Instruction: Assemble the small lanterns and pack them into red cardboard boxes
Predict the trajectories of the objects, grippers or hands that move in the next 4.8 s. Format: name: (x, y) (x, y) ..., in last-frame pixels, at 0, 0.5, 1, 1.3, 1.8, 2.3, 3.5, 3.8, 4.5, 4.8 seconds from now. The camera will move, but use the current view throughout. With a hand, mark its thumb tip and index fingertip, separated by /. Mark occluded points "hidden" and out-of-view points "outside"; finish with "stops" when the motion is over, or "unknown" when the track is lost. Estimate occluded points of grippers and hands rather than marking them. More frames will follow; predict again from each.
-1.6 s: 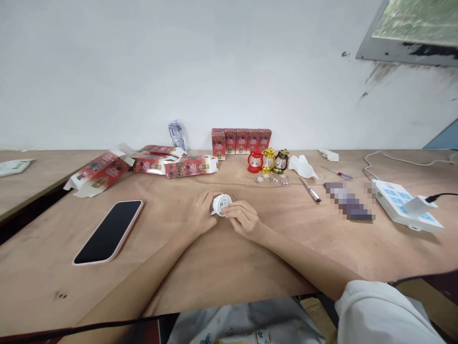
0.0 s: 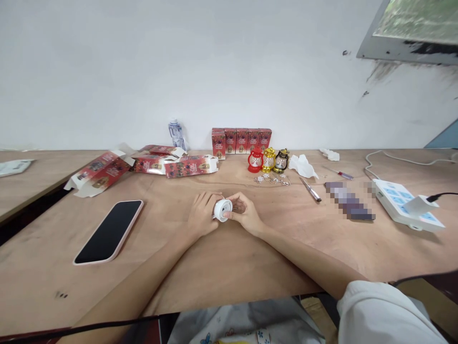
left hand: (219, 212)/(223, 201) (225, 210)/(221, 200) (221, 209)/(220, 199) (211, 209)/(217, 197) (210, 210)/(218, 197) (211, 210)/(218, 197) (211, 210)/(218, 198) (212, 211)/(220, 198) (219, 209)/(223, 199) (219, 209)/(223, 200)
right hand: (222, 216)/(227, 203) (218, 221)/(224, 207) (219, 218)/(225, 208) (237, 200)/(233, 196) (235, 204)/(229, 201) (238, 204)/(230, 200) (238, 203)/(231, 202) (235, 198)/(237, 194) (229, 205)/(232, 202) (229, 205)/(233, 203)

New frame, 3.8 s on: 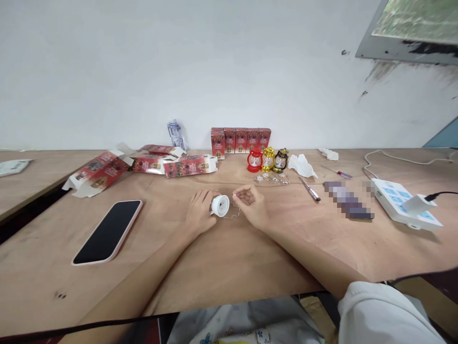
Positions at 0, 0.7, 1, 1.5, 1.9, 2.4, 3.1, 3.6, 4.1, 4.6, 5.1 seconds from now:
small white lantern: (220, 205) (220, 206) (220, 206) (221, 208) (221, 209) (221, 207) (203, 189) (201, 189) (210, 194) stops
tiny button battery: (235, 195) (227, 202) (227, 202) (227, 207) hidden hidden hidden hidden hidden hidden hidden
left hand: (212, 211)/(219, 198) (218, 209)/(222, 199) (218, 209)/(222, 200) (219, 210)/(223, 200) (219, 211)/(224, 200) (217, 210)/(222, 198) (215, 193)/(206, 186) (206, 185)/(204, 184) (213, 190)/(214, 188) stops
right hand: (234, 197)/(237, 194) (228, 205)/(231, 202) (229, 205)/(232, 203) (231, 206)/(231, 209) (224, 208)/(232, 196) (225, 209)/(229, 202) (230, 208)/(222, 206) (237, 195)/(234, 194) (235, 194)/(236, 197) stops

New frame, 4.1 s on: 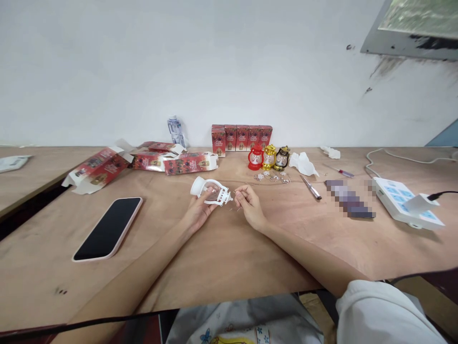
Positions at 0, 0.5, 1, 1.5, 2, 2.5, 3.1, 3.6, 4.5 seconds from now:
left hand: (213, 188)/(214, 186) (214, 188)/(216, 187) (214, 190)/(217, 187) (215, 191)/(217, 187) (214, 191)/(218, 188) (214, 190)/(218, 188) (216, 191)/(218, 190) (220, 193)/(219, 189) (223, 196)/(220, 191)
right hand: (236, 192)/(237, 194) (235, 194)/(236, 196) (237, 193)/(237, 196) (237, 193)/(237, 196) (236, 194)/(237, 197) (236, 193)/(236, 198) (231, 197)/(231, 201) stops

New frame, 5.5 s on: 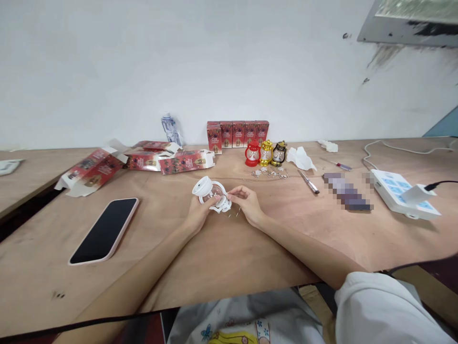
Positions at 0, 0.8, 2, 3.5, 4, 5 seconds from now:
thin wire lantern handle: (233, 207) (232, 205) (229, 204) (230, 200) (229, 200) (230, 196)
left hand: (221, 195)/(218, 189) (220, 195)/(216, 187) (214, 187)/(211, 187) (213, 188)/(211, 186) (208, 187)/(212, 186) (209, 184)/(207, 181)

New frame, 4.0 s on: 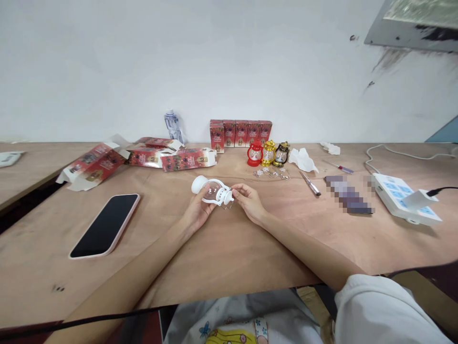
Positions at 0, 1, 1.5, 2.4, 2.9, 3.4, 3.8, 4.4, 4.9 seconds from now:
small white lantern: (212, 191) (209, 187) (207, 186) (229, 187) (248, 181) (253, 179) stops
red cardboard box: (188, 161) (188, 161) (188, 161) (188, 161) (188, 161) (201, 156) (219, 177) (218, 183) (218, 182)
left hand: (210, 185)/(213, 184) (211, 183)/(209, 179) (211, 185)/(208, 178) (227, 196)/(224, 187) (208, 181)/(205, 168) (205, 163)/(204, 147) (214, 192)/(211, 173) (225, 204)/(220, 179) (219, 202)/(221, 181)
right hand: (232, 191)/(232, 190) (231, 190)/(232, 191) (236, 190)/(236, 191) (230, 192)/(239, 183) (247, 178)/(255, 173) (253, 175)/(264, 166) (236, 196)/(241, 180) (235, 197)/(231, 200) (230, 198)/(225, 195)

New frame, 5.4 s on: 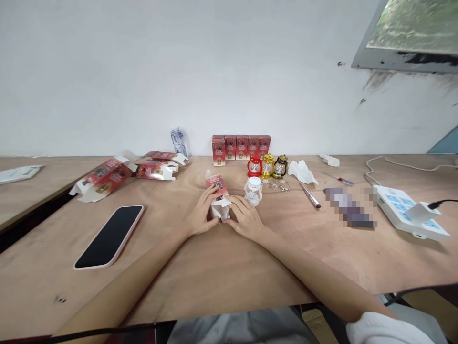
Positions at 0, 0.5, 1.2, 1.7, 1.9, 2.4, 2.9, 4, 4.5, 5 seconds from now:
red cardboard box: (218, 195) (222, 195) (222, 191) (222, 190) (222, 190) (222, 192) (217, 194) (212, 201) (208, 203) (204, 203)
left hand: (218, 216)/(224, 195) (218, 213)/(223, 196) (217, 207)/(223, 199) (219, 208)/(223, 199) (221, 209)/(223, 200) (227, 217)/(223, 210) (222, 209)/(220, 205) (223, 215)/(224, 208) (220, 212)/(220, 209) (218, 213)/(222, 211)
right hand: (224, 219)/(224, 208) (231, 215)/(228, 215) (239, 208)/(229, 208) (234, 209)/(229, 206) (237, 207)/(228, 199) (236, 206)/(231, 204) (231, 213)/(223, 204) (236, 217)/(230, 210) (232, 214)/(226, 206) (225, 218)/(225, 211)

